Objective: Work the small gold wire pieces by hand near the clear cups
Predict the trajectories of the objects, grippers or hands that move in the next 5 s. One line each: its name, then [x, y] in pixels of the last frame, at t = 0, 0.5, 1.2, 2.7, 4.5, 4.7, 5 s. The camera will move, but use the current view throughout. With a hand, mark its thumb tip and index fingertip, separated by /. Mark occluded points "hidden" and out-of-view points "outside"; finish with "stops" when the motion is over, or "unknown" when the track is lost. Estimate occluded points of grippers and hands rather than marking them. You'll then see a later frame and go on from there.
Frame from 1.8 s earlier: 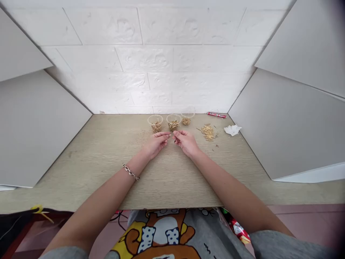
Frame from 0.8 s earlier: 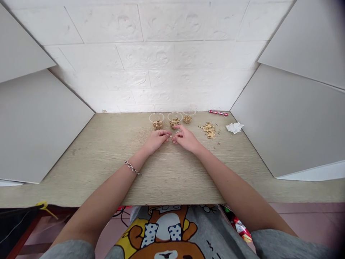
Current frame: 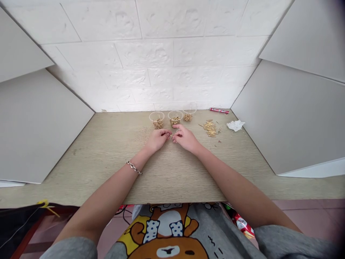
right hand: [176, 138]/[171, 127] [176, 138]/[171, 128] [174, 135]/[172, 128] [174, 134]/[171, 129] [176, 131]/[174, 125] unknown

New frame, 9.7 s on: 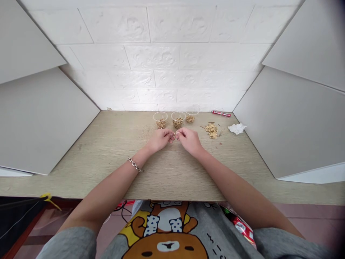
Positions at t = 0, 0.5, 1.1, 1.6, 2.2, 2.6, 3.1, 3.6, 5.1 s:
left hand: [173, 135]/[174, 139] [174, 135]/[176, 140] [172, 134]/[175, 138] [171, 134]/[175, 136] [171, 133]/[175, 136] [170, 133]/[174, 137] [171, 134]/[174, 137] [172, 134]/[174, 138] [170, 135]/[175, 126]
right hand: [179, 134]/[176, 136] [178, 134]/[176, 135] [178, 134]/[176, 135] [179, 134]/[176, 135] [176, 132]/[175, 132] [179, 129]/[180, 135] [178, 132]/[178, 135] [178, 133]/[177, 136] [173, 138]/[172, 141]

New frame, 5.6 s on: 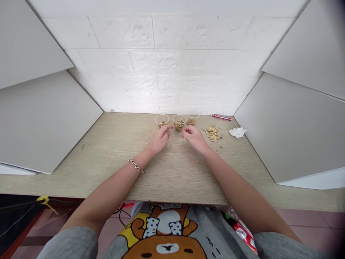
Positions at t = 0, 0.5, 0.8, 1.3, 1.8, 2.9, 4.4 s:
left hand: [168, 131]/[174, 128] [169, 133]/[176, 131] [169, 134]/[176, 132] [170, 135]/[177, 133] [173, 138]/[178, 137] stops

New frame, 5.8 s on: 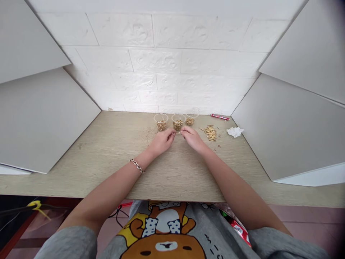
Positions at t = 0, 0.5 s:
small gold wire piece: [178, 132] [190, 135]
left hand: [174, 134]/[177, 133] [174, 135]/[172, 120]
right hand: [182, 131]/[183, 134] [215, 126]/[213, 126]

